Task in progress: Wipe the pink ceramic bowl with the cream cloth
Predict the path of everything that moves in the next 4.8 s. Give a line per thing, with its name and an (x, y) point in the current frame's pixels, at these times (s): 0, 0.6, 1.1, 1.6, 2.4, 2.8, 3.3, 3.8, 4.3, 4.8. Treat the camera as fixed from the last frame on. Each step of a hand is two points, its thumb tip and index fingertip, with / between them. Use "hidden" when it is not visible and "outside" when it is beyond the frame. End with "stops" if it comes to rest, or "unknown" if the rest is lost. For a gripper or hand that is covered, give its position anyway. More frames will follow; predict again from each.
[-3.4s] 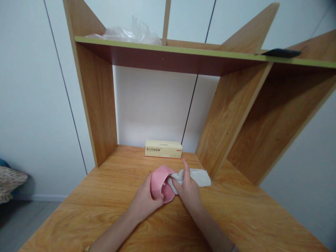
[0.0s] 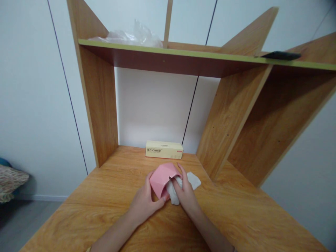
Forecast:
left hand: (166, 195)/(155, 171) (161, 193)/(156, 174) (169, 196)/(152, 168) (166, 192)/(156, 176) (158, 192)/(154, 171) (161, 195)/(157, 170) (166, 193)/(152, 167) (161, 187)/(153, 169) (160, 192)/(156, 169) (162, 193)/(156, 170)

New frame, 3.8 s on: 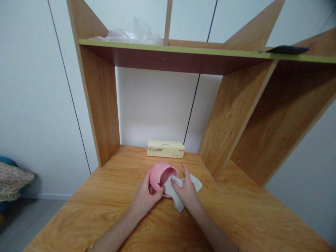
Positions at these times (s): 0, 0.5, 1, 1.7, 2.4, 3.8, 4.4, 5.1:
pink ceramic bowl: (164, 179) (163, 183) (165, 185) (164, 176) (165, 182) (165, 183) (164, 183) (166, 188)
cream cloth: (177, 189) (180, 187) (180, 188) (177, 188) (181, 183) (181, 183) (178, 184) (181, 180)
left hand: (163, 187)/(154, 169) (162, 192)/(157, 169) (164, 193)/(158, 169) (166, 189)/(158, 174) (163, 195)/(159, 173) (164, 194)/(159, 176) (164, 191)/(159, 175) (163, 196)/(163, 176)

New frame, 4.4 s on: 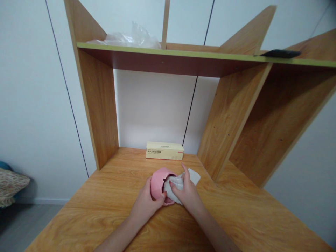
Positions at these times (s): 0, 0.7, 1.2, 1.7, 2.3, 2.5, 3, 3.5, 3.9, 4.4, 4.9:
pink ceramic bowl: (163, 185) (165, 191) (167, 179) (163, 183) (164, 190) (164, 189) (163, 180) (163, 184) (165, 188) (165, 179) (162, 184)
left hand: (164, 193)/(158, 178) (162, 199)/(162, 178) (167, 196)/(153, 171) (162, 194)/(154, 174) (163, 201)/(158, 176) (163, 195)/(156, 174) (165, 194)/(157, 176) (162, 196)/(156, 176) (162, 202)/(157, 178) (165, 195)/(152, 169) (161, 191)/(154, 174)
right hand: (173, 183)/(181, 164) (177, 182)/(180, 164) (180, 178)/(184, 165) (175, 181)/(180, 166) (176, 183)/(181, 164) (178, 182)/(182, 165) (174, 181)/(180, 165) (177, 180)/(181, 164) (176, 182)/(180, 164) (178, 179)/(182, 166) (175, 183)/(179, 166)

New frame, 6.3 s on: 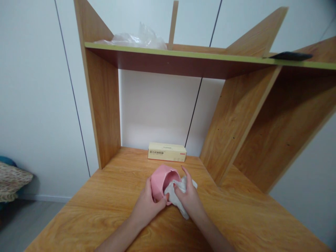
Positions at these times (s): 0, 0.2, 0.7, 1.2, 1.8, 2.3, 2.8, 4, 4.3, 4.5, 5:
pink ceramic bowl: (165, 183) (165, 185) (169, 192) (170, 179) (166, 182) (167, 188) (168, 191) (166, 184) (166, 189) stops
cream cloth: (177, 193) (178, 191) (183, 189) (179, 192) (177, 194) (180, 194) (180, 194) (178, 195) (179, 191) stops
left hand: (167, 194)/(159, 180) (166, 197)/(158, 179) (166, 207)/(162, 180) (171, 198)/(156, 173) (166, 195)/(160, 183) (168, 198)/(163, 185) (169, 202)/(164, 183) (166, 194)/(158, 181) stops
right hand: (177, 185)/(182, 168) (178, 185)/(184, 166) (181, 185)/(185, 165) (181, 181)/(187, 166) (178, 184)/(186, 167) (180, 182)/(190, 163) (181, 187)/(185, 167) (177, 184)/(187, 167) (179, 183)/(185, 165) (179, 183)/(184, 167) (173, 187)/(183, 168)

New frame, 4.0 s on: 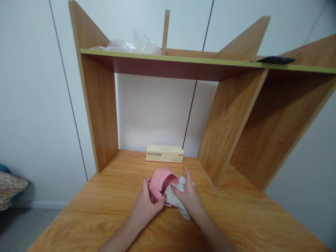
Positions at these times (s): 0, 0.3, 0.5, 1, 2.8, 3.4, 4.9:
cream cloth: (176, 196) (176, 192) (175, 192) (176, 190) (176, 196) (177, 196) (183, 189)
left hand: (164, 195)/(156, 183) (165, 200)/(158, 186) (164, 200)/(157, 185) (163, 198)/(157, 184) (164, 199)/(156, 180) (164, 201)/(158, 180) (153, 184)/(149, 178)
right hand: (175, 186)/(184, 168) (176, 184)/(182, 166) (176, 184)/(181, 168) (171, 188)/(180, 169) (174, 184)/(183, 169) (176, 184)/(181, 168) (183, 177)/(186, 168)

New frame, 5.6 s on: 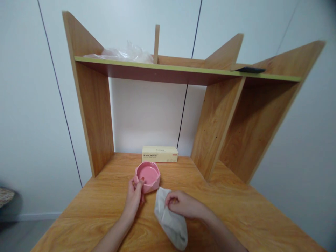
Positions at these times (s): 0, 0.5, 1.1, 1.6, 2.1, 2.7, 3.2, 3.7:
pink ceramic bowl: (148, 176) (154, 178) (192, 182) (189, 184) stops
cream cloth: (170, 219) (157, 238) (157, 238) (157, 238) (159, 240) (185, 237) (200, 239) (169, 215)
left hand: (142, 178)/(141, 180) (150, 182)/(144, 176) (156, 190)/(157, 196) (152, 196)/(153, 197) (150, 198)/(154, 196) (147, 193)/(152, 189) (170, 235)/(191, 235) (147, 194)/(151, 196)
right hand: (171, 209)/(165, 211) (163, 177)/(162, 167) (201, 181)/(196, 185) (189, 200)/(193, 208) outside outside/(197, 208) (219, 234)/(209, 205) (161, 183)/(162, 196)

